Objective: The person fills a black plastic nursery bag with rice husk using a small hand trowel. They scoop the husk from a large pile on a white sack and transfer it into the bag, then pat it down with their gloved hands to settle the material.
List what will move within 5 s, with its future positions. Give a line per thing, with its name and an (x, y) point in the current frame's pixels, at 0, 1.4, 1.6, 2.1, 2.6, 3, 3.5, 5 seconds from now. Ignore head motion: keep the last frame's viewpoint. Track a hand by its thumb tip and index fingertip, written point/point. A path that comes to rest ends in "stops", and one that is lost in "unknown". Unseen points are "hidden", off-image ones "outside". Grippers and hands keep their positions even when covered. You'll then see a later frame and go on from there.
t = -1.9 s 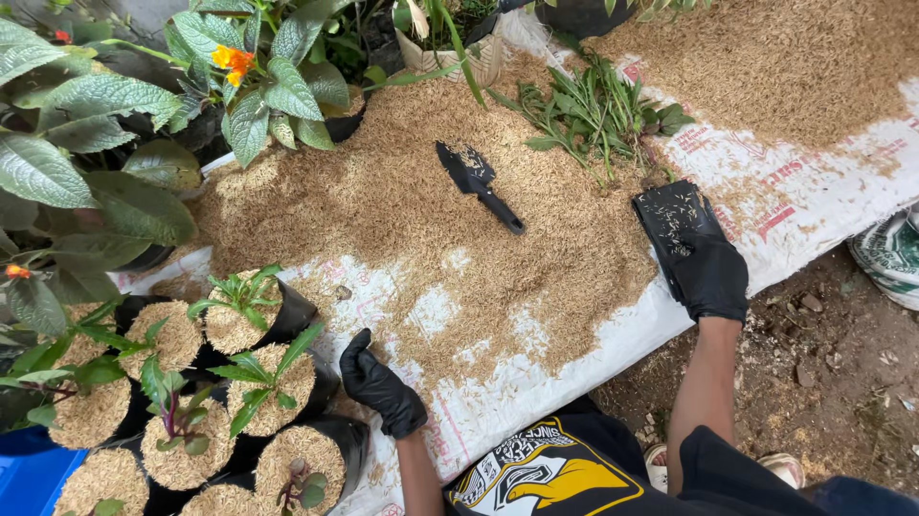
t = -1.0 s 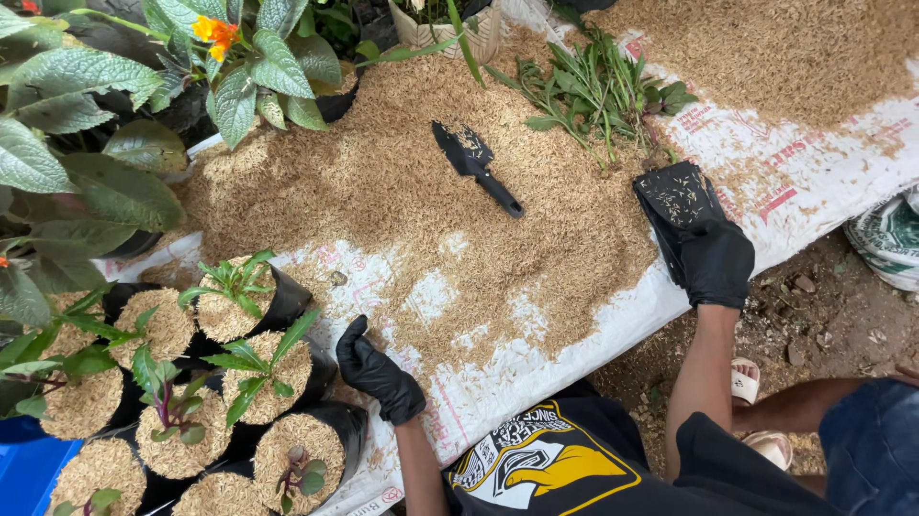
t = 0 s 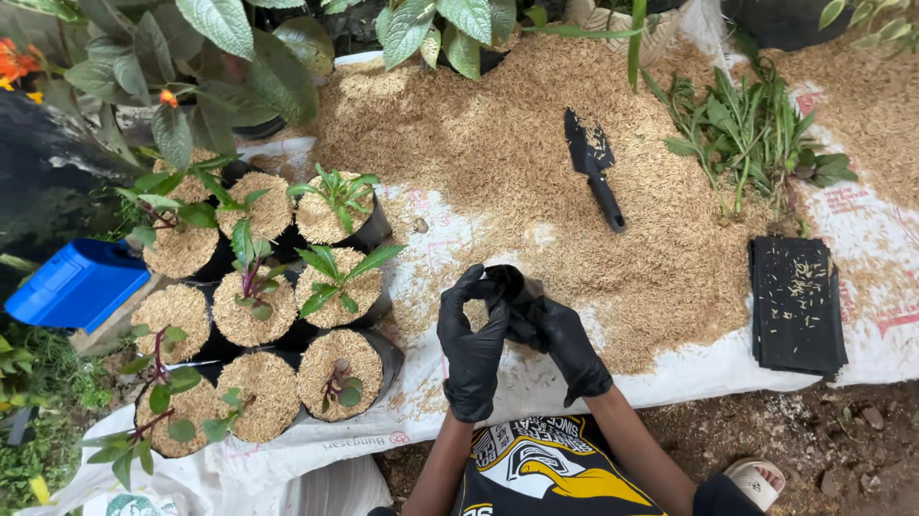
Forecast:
black plastic nursery bag: (507, 294) (505, 280) (508, 273) (517, 274) (512, 275) (506, 263) (493, 267) (497, 268)
left hand: (503, 297)/(475, 265) (468, 300)/(448, 267) (454, 302)/(459, 284) (483, 271)/(481, 254) (491, 276)/(492, 254) (481, 283)/(483, 245) (469, 281)/(470, 238) (473, 287)/(470, 244)
right hand: (529, 304)/(523, 308) (531, 262)/(529, 211) (553, 247)/(547, 222) (551, 252)/(538, 207) (491, 288)/(505, 294) (470, 283)/(483, 273) (464, 288)/(465, 265) (509, 257)/(528, 255)

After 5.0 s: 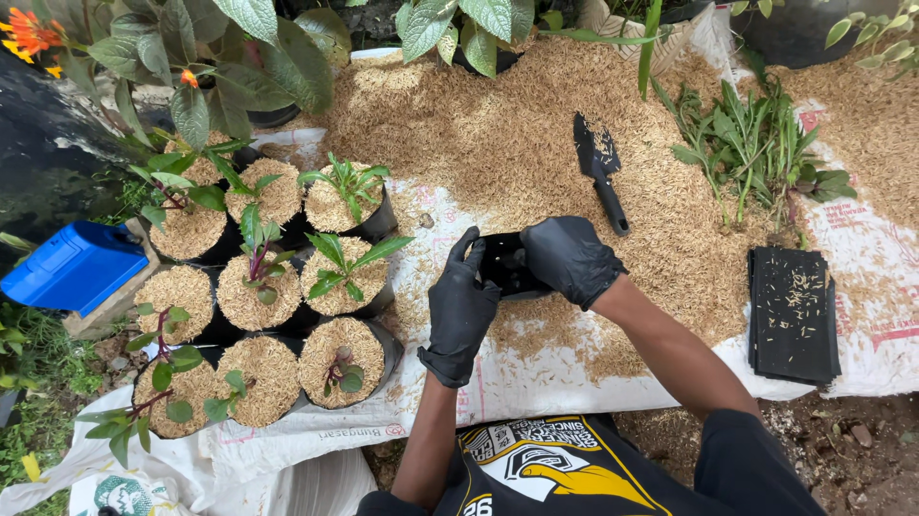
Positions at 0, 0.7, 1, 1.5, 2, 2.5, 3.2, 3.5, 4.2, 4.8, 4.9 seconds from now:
black plastic nursery bag: (510, 267) (519, 256) (522, 255) (520, 260) (515, 261) (524, 260) (528, 254) (523, 256) (529, 245) (517, 265) (517, 266)
small black hand trowel: (599, 171) (597, 168) (602, 171) (636, 164) (667, 163) (624, 160) (579, 163) (570, 166) (593, 167) (587, 227) (585, 231)
left hand: (486, 284)/(485, 241) (485, 277)/(485, 236) (487, 273)/(487, 233) (485, 271)/(484, 233) (480, 273)/(479, 234) (489, 271)/(489, 230) (495, 262)/(495, 223) (490, 260)/(488, 221) (496, 253)/(494, 217) (493, 249)/(487, 216) (496, 259)/(492, 219)
right hand: (522, 257)/(542, 257) (591, 218)/(602, 199) (601, 216)/(611, 195) (655, 161)/(671, 160) (686, 172)/(701, 165) (640, 159)/(651, 151) (589, 164)/(594, 154) (583, 167)/(585, 156) (632, 168)/(632, 160) (640, 217)/(637, 209) (637, 221)/(634, 213)

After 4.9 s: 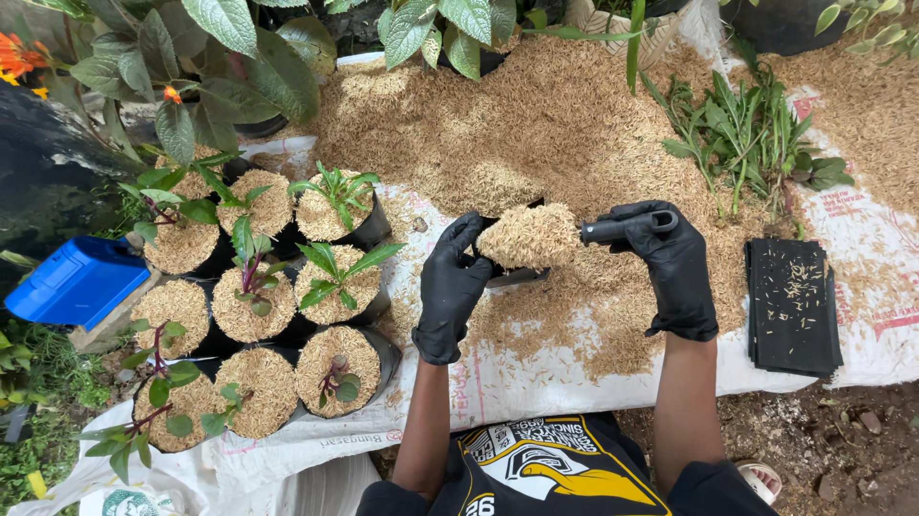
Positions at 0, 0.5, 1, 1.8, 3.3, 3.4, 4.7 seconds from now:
black plastic nursery bag: (511, 268) (501, 266) (503, 255) (504, 253) (502, 251) (502, 254) (508, 259)
small black hand trowel: (577, 232) (566, 240) (579, 238) (542, 245) (539, 252) (531, 256) (593, 180)
left hand: (490, 262)/(485, 221) (472, 270)/(472, 226) (472, 267)/(470, 229) (470, 271)/(470, 228) (477, 280)/(469, 230) (477, 280)/(469, 230) (478, 283)/(429, 228)
right hand: (629, 220)/(626, 212) (612, 224)/(609, 217) (615, 223)/(622, 216) (545, 240)/(557, 234) (539, 250)/(535, 240) (534, 261)/(533, 247) (628, 195)/(640, 185)

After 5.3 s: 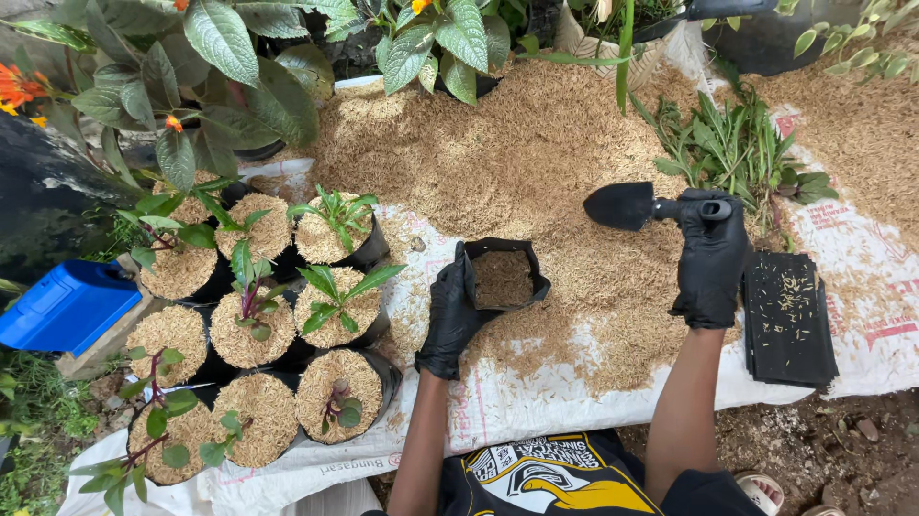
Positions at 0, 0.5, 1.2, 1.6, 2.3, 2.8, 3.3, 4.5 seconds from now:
small black hand trowel: (653, 208) (537, 198) (566, 195) (571, 227) (564, 255) (544, 258) (541, 260) (537, 206)
left hand: (530, 307)/(482, 244) (516, 306)/(469, 250) (505, 293)/(462, 245) (488, 300)/(485, 273) (467, 277)/(465, 263) (464, 284)/(459, 267) (463, 291)/(460, 265) (513, 312)/(466, 248)
right hand: (691, 198)/(701, 202) (548, 192)/(550, 188) (600, 189)/(598, 182) (615, 223)/(612, 212) (608, 246)/(604, 235) (574, 246)/(582, 237) (550, 256)/(558, 250) (559, 204)/(559, 196)

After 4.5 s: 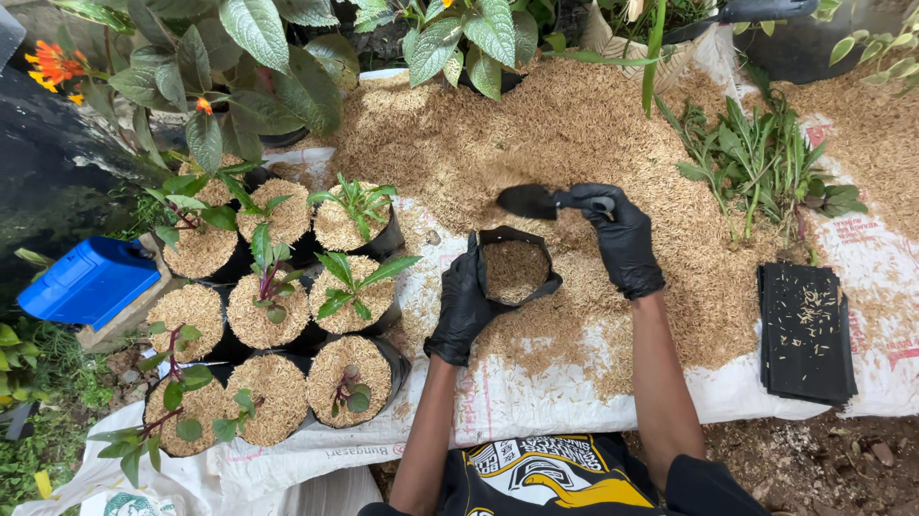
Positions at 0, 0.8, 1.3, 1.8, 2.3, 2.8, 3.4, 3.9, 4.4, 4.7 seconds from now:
small black hand trowel: (554, 202) (601, 176) (623, 170) (537, 187) (551, 185) (585, 204) (590, 245) (574, 248) (554, 259) (550, 250)
left hand: (524, 308)/(480, 242) (518, 308)/(479, 242) (522, 296)/(478, 242) (523, 292)/(481, 235) (518, 294)/(479, 237) (495, 280)/(496, 255) (491, 261)/(484, 249) (482, 260)/(476, 240) (477, 263)/(481, 251) (475, 266)/(478, 247)
right hand: (576, 201)/(577, 193) (652, 169)/(648, 171) (652, 171)/(663, 164) (559, 185)/(561, 175) (592, 181)/(587, 171) (636, 201)/(631, 193) (644, 242)/(637, 227) (623, 239)/(618, 230) (586, 247)/(596, 239) (571, 245)/(582, 235)

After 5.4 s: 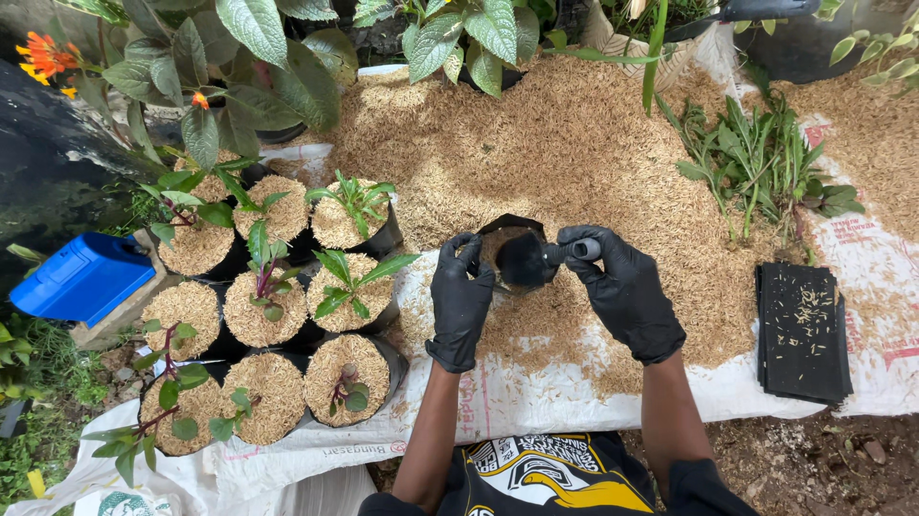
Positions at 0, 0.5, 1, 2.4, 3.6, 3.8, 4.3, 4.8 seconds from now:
small black hand trowel: (547, 255) (564, 257) (514, 177) (528, 190) (542, 216) (543, 210) (618, 202) (565, 220)
left hand: (481, 267)/(479, 241) (522, 288)/(525, 279) (531, 307)/(471, 223) (531, 303)/(467, 225) (529, 301)/(469, 225) stops
right hand: (557, 252)/(566, 244) (573, 255)/(580, 241) (549, 173)/(554, 159) (512, 228)/(514, 222) (565, 270)/(574, 239) (568, 251)/(570, 239) (649, 216)/(647, 207) (600, 255)/(598, 241)

